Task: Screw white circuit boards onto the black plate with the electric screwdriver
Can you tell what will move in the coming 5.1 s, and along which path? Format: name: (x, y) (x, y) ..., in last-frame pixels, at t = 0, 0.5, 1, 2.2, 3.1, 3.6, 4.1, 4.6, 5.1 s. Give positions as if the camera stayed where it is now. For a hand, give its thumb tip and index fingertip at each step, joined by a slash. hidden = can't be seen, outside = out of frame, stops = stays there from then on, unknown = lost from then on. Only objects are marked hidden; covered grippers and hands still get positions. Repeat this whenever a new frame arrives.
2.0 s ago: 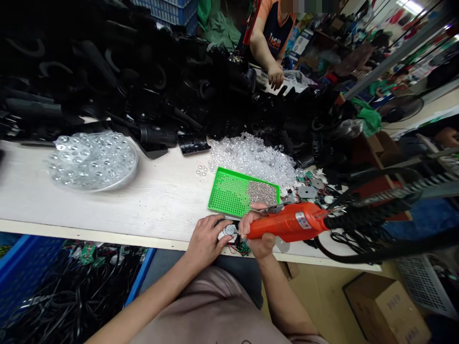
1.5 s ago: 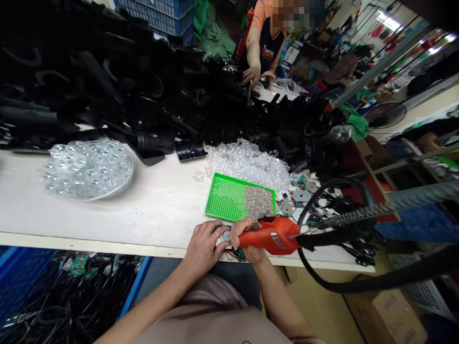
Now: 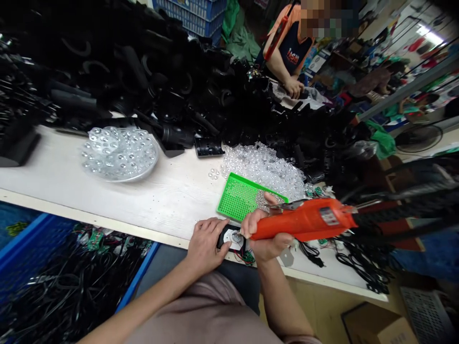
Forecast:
orange electric screwdriver: (303, 220) (279, 224) (278, 240) (292, 190) (291, 228) (284, 237) (294, 243) (301, 192) (294, 193)
right hand: (292, 239)/(262, 202) (264, 239)/(246, 219) (263, 250)/(240, 223) (280, 198)/(267, 183) (279, 246)/(255, 213) (265, 251)/(247, 218) (295, 253)/(263, 210) (289, 200)/(273, 185) (282, 201)/(271, 187)

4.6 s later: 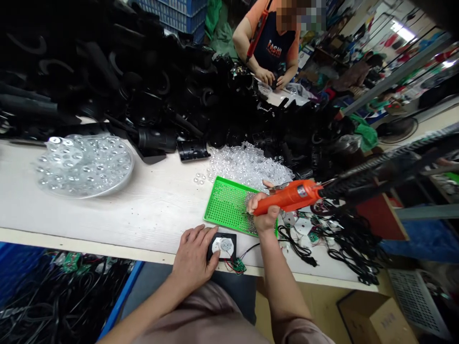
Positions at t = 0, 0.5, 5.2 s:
white circuit board with wires and black cord: (223, 247) (224, 247) outside
left hand: (216, 250)/(219, 228) (216, 250)/(218, 229) outside
right hand: (275, 207)/(259, 191) (268, 208)/(257, 192) outside

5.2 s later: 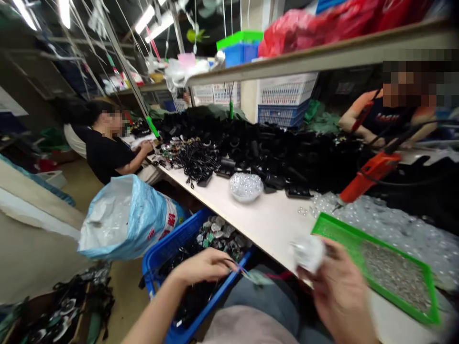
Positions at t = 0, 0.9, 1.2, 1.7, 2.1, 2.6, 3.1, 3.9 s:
black plate: hidden (340, 275) (340, 275) (340, 275) (340, 275) (340, 275) (340, 275) (335, 265)
clear four-lens plastic piece: hidden hidden hidden hidden (428, 220) (363, 282) (341, 294) (336, 266)
left hand: (234, 281)/(238, 282) (203, 260)/(200, 253) unknown
right hand: (298, 257)/(291, 247) (247, 255)/(246, 251) (334, 292)/(329, 286) (410, 218)/(402, 206) (451, 215)/(429, 208) (383, 275)/(380, 277) (367, 307)/(350, 285) (354, 287)/(354, 266)

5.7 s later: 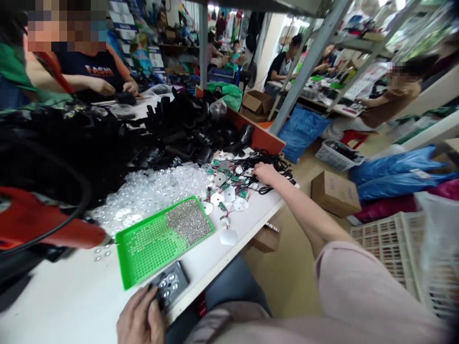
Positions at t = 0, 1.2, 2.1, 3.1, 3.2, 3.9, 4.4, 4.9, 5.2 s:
black plate: (169, 285) hidden (162, 304) (162, 304) (162, 304) (161, 300) (160, 302) (163, 297) (163, 297)
white circuit board with wires and black cord: hidden (248, 186) (232, 247) outside (166, 343) (164, 297) (163, 299) (166, 295) (167, 293)
right hand: (257, 175)/(254, 176) (325, 60)/(306, 74) (362, 213)/(348, 202) outside (187, 339)/(173, 343) (179, 306)/(164, 305) (180, 309)/(162, 305) (199, 279)/(192, 273) (194, 289)/(194, 276)

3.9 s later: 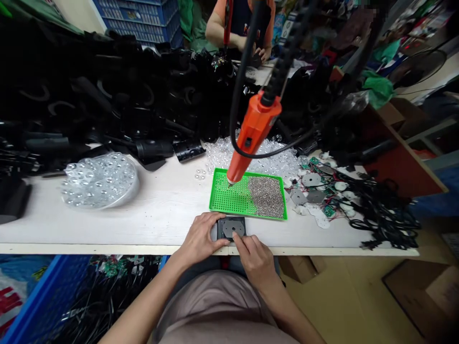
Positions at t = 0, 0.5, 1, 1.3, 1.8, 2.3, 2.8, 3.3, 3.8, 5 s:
orange electric screwdriver: (252, 134) (252, 134) (252, 134) (252, 134) (252, 134) (252, 134) (252, 134) (252, 134) (303, 168) (294, 233)
left hand: (228, 241)/(226, 217) (226, 238)/(225, 217) (228, 228)/(224, 214) (228, 228)/(224, 214) (224, 227)/(223, 215) (220, 228)/(223, 215) (230, 233)/(228, 215) stops
right hand: (242, 243)/(233, 234) (240, 246)/(230, 232) (271, 240)/(264, 230) (253, 242)/(254, 233) (235, 234)/(235, 219) (232, 233)/(226, 226) (233, 231)/(227, 224) (219, 147)/(248, 103) (269, 181)/(260, 162) (257, 233)/(235, 216)

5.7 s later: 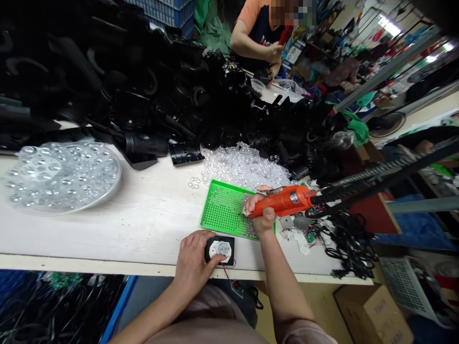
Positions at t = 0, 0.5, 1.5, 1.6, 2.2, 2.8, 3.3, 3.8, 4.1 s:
orange electric screwdriver: (282, 203) (330, 211) (270, 255) (271, 238) (275, 197) (302, 238) (277, 248) (289, 221) (295, 207)
right hand: (267, 209)/(260, 192) (310, 225)/(280, 188) (230, 273)/(219, 256) unknown

